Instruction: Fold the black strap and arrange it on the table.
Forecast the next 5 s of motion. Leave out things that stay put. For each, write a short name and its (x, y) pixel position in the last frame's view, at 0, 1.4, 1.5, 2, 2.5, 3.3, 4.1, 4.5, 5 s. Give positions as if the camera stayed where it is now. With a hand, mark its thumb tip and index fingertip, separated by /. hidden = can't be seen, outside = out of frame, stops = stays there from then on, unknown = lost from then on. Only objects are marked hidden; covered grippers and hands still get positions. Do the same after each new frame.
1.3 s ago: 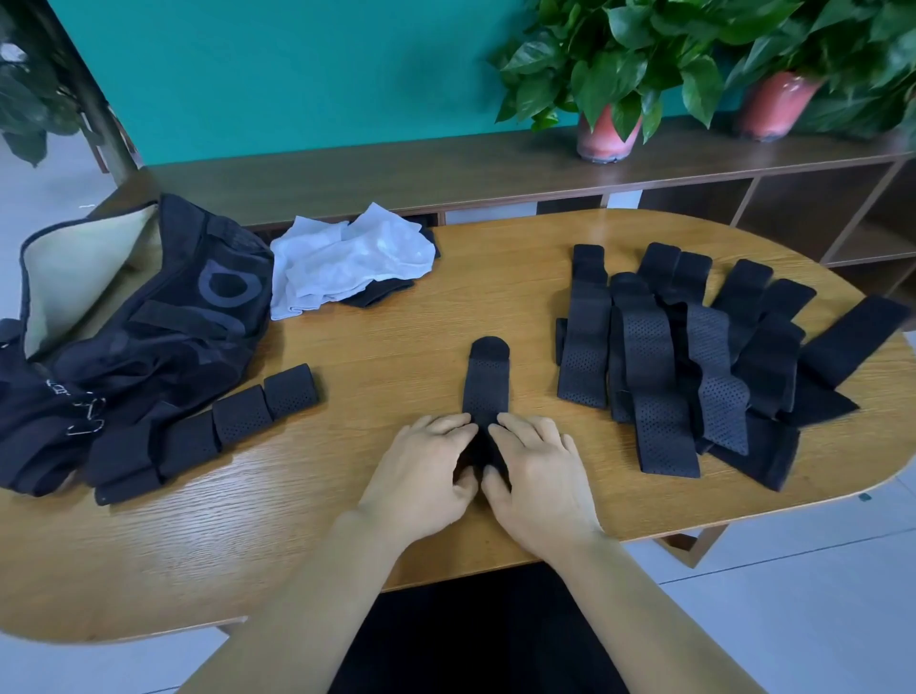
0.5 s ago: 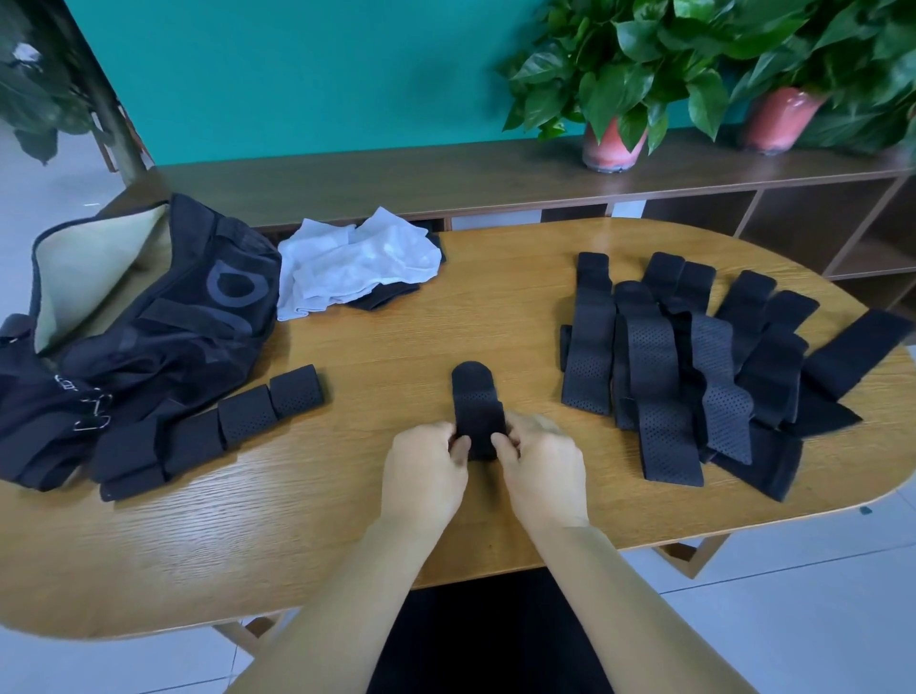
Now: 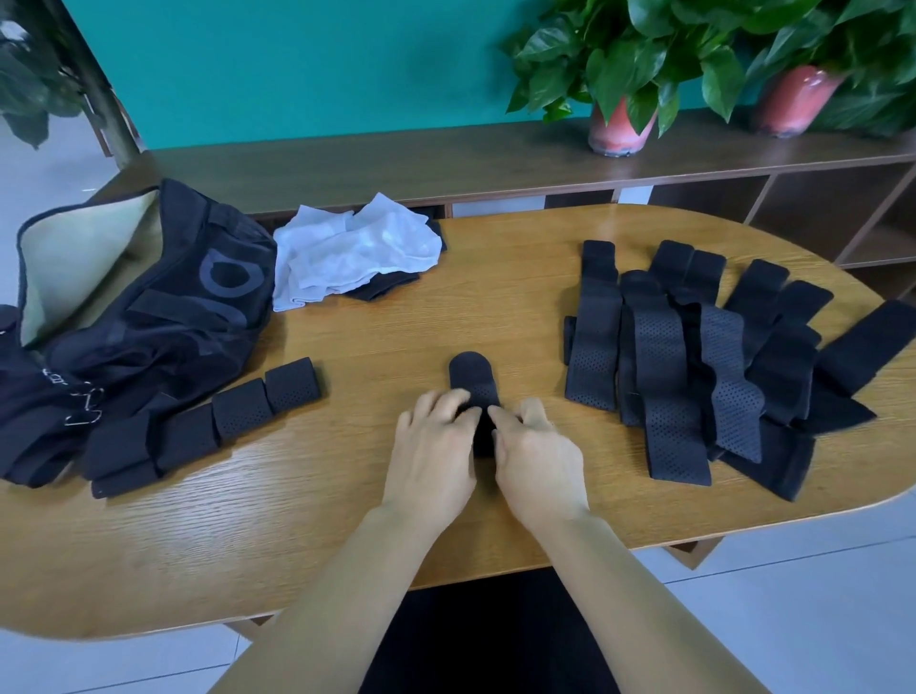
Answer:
black elastic strap: (477, 403) (469, 420) (466, 419) (465, 420) (467, 436) (223, 399) (207, 423) (168, 425) (168, 425)
black elastic strap: (594, 341) (594, 341) (594, 341) (594, 341) (594, 341) (594, 341) (594, 341) (594, 341) (573, 341)
left hand: (464, 432)/(477, 395) (447, 435)/(450, 416) (446, 429)/(448, 414) (450, 414)/(444, 385) (448, 461)/(450, 410) (123, 489)/(122, 410) (148, 486)/(151, 426) (285, 449)/(299, 394) (562, 407)/(567, 355)
right hand: (501, 458)/(494, 435) (485, 427)/(488, 422) (486, 420)/(488, 416) (482, 446)/(476, 412) (478, 473)/(473, 435) (224, 432)/(200, 397) (188, 443)/(198, 408) (328, 423)/(327, 390) (596, 424)/(605, 397)

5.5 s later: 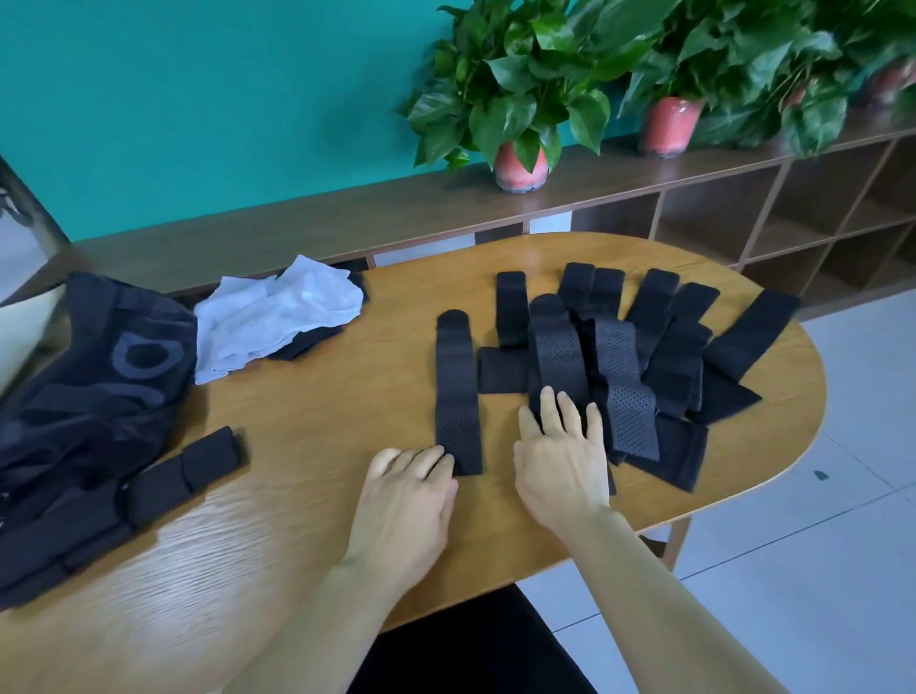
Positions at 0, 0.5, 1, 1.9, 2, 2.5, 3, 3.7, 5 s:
black elastic strap: (457, 393) (417, 437) (417, 432) (411, 437) (410, 436) (398, 429) (401, 430) (397, 429) (399, 447)
left hand: (449, 481)/(448, 470) (432, 509)/(425, 486) (415, 521)/(414, 492) (409, 508)/(406, 479) (402, 496)/(403, 475) (403, 535)/(409, 469) (388, 493)/(384, 452) (389, 494)/(388, 456) (374, 506)/(375, 508)
right hand: (527, 447)/(536, 426) (459, 466)/(448, 459) (424, 458)/(391, 423) (416, 388)/(416, 365) (425, 396)/(419, 375) (447, 525)/(409, 465) (415, 482)/(430, 481) (410, 471)/(437, 480) (415, 501)/(415, 486)

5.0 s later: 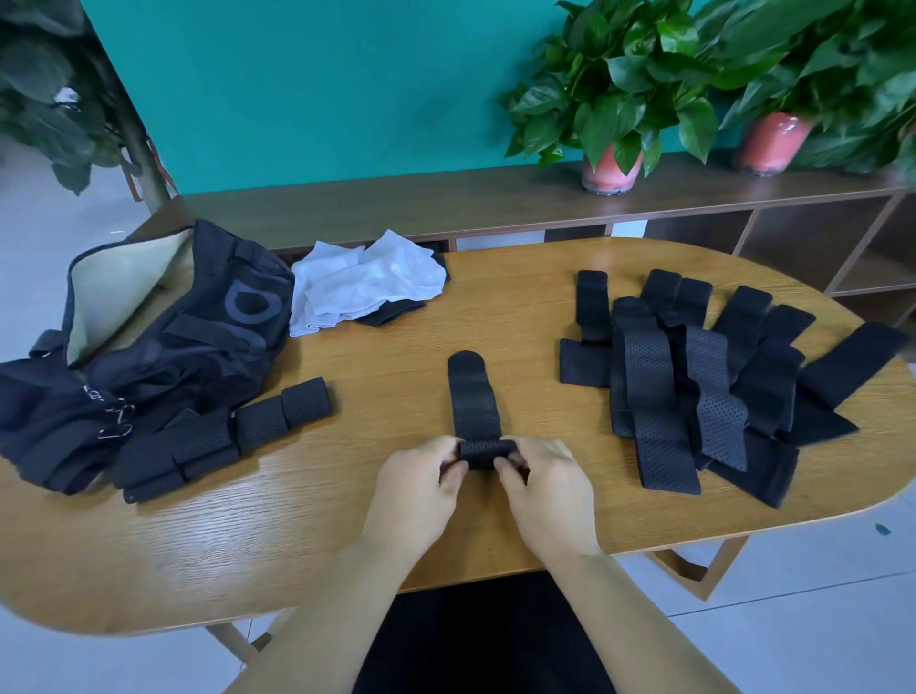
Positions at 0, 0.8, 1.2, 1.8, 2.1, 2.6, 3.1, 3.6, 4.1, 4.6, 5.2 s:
black elastic strap: (477, 415) (480, 404) (479, 411) (474, 425) (473, 420) (472, 419) (470, 428) (468, 457) (468, 431) stops
left hand: (464, 459)/(464, 461) (464, 432)/(470, 402) (468, 465)/(482, 419) (462, 457)/(464, 435) (460, 440)/(463, 426) (456, 435)/(450, 422) (462, 466)/(469, 412) (452, 492)/(464, 438) (451, 435)/(447, 429) (451, 421)/(438, 431) (452, 426)/(452, 399)
right hand: (500, 462)/(501, 448) (498, 458)/(496, 437) (495, 466)/(485, 427) (495, 448)/(498, 430) (491, 436)/(494, 430) (487, 446)/(494, 421) (489, 467)/(479, 421) (480, 488)/(485, 452) (490, 427)/(491, 417) (481, 435)/(485, 411) (485, 446)/(479, 429)

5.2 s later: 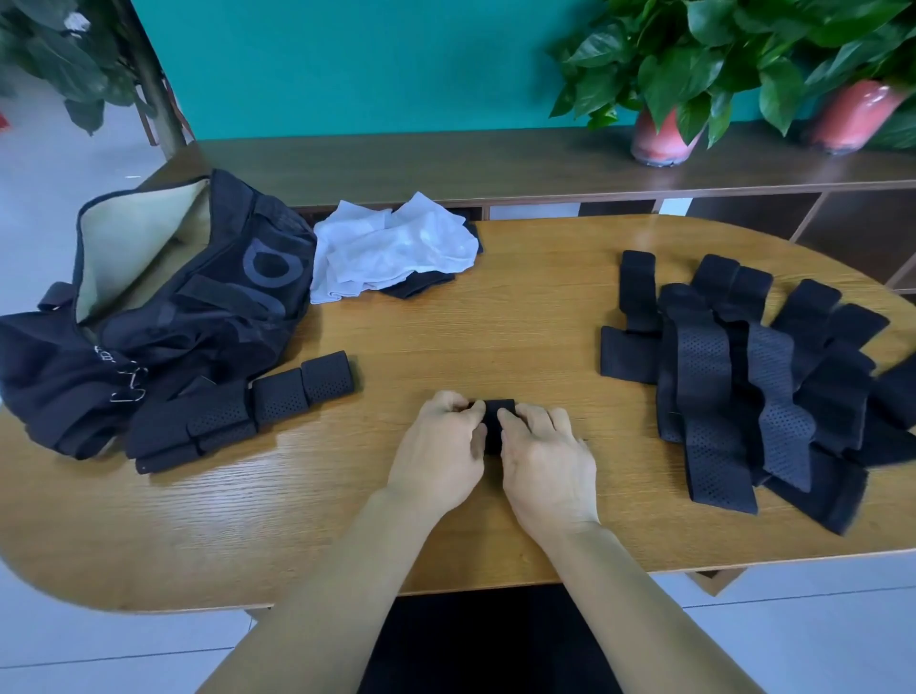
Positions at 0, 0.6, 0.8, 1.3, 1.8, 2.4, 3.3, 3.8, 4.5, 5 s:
black elastic strap: (495, 425) (454, 443) (408, 452) (289, 374) (280, 379) (271, 385) stops
black elastic strap: (710, 409) (710, 409) (710, 409) (710, 409) (710, 409) (710, 409) (708, 386) (611, 409) (510, 412) (473, 419)
black elastic strap: (668, 363) (668, 363) (668, 363) (668, 363) (668, 363) (668, 363) (668, 363) (674, 346) (596, 361) (631, 380)
left hand: (482, 420)/(483, 389) (439, 466)/(442, 420) (396, 483)/(399, 436) (262, 406)/(272, 382) (245, 409)/(260, 392) (361, 404)/(372, 382) (666, 476)/(704, 440) (555, 490)/(594, 454) (459, 507)/(487, 466) (448, 511)/(469, 474)
right hand: (516, 442)/(510, 423) (471, 491)/(466, 454) (428, 496)/(416, 460) (303, 400)/(286, 379) (289, 401)/(283, 381) (405, 398)/(395, 371) (746, 436)/(734, 406) (698, 435)/(685, 415) (552, 415)/(543, 401) (603, 409)/(632, 447)

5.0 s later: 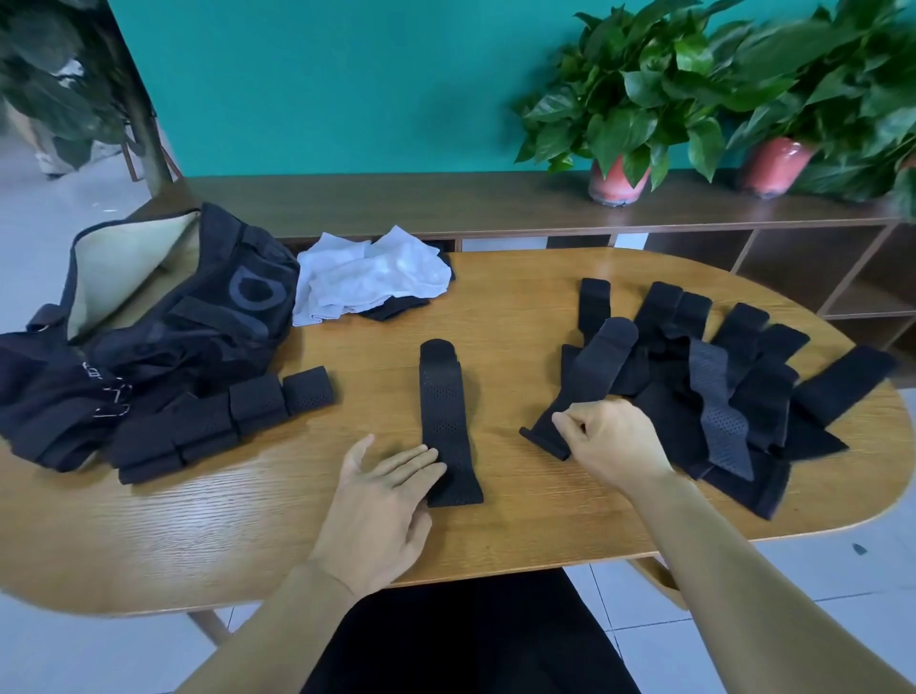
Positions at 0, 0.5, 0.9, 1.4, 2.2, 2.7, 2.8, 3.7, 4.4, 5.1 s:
black elastic strap: (445, 422) (444, 422) (436, 415) (435, 420) (434, 407) (435, 400) (433, 400) (430, 401) (426, 409) (421, 404)
left hand: (422, 507)/(442, 475) (456, 495)/(454, 474) (448, 499)/(444, 478) (446, 491)/(442, 472) (429, 473)/(435, 434) (429, 453)/(420, 404) (427, 450)/(419, 405) (436, 472)/(433, 421) (416, 449)/(417, 432) (420, 437)/(408, 450)
right hand: (561, 412)/(588, 446) (462, 462)/(443, 447) (466, 407)/(426, 373) (467, 382)/(435, 343) (455, 482)/(444, 421) (458, 425)/(463, 399) (456, 425)/(463, 404) (449, 459)/(456, 463) (458, 463)/(462, 432) (465, 469)/(452, 434)

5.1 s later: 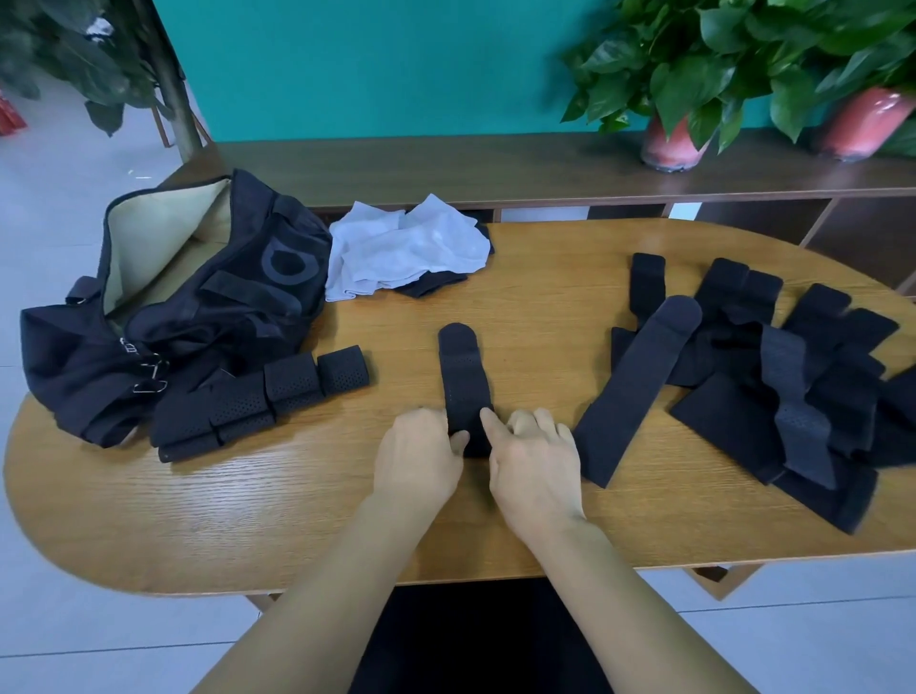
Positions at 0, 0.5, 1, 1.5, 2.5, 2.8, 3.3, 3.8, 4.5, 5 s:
black elastic strap: (465, 392) (470, 387) (480, 412) (481, 405) (480, 397) (476, 422) (469, 427) (469, 415) (470, 418) (447, 436)
left hand: (462, 426)/(449, 439) (475, 438)/(477, 395) (456, 457)/(472, 423) (461, 427)/(455, 409) (472, 433)/(473, 390) (469, 467)/(470, 417) (448, 442)/(450, 451) (448, 411)/(442, 430) (455, 408)/(454, 380) (433, 449)/(440, 411)
right hand: (509, 461)/(496, 423) (496, 452)/(489, 434) (496, 480)/(489, 447) (499, 447)/(505, 444) (507, 442)/(495, 424) (498, 460)/(479, 413) (493, 434)/(493, 436) (492, 403)/(497, 415) (493, 451)/(491, 422) (461, 479)/(462, 439)

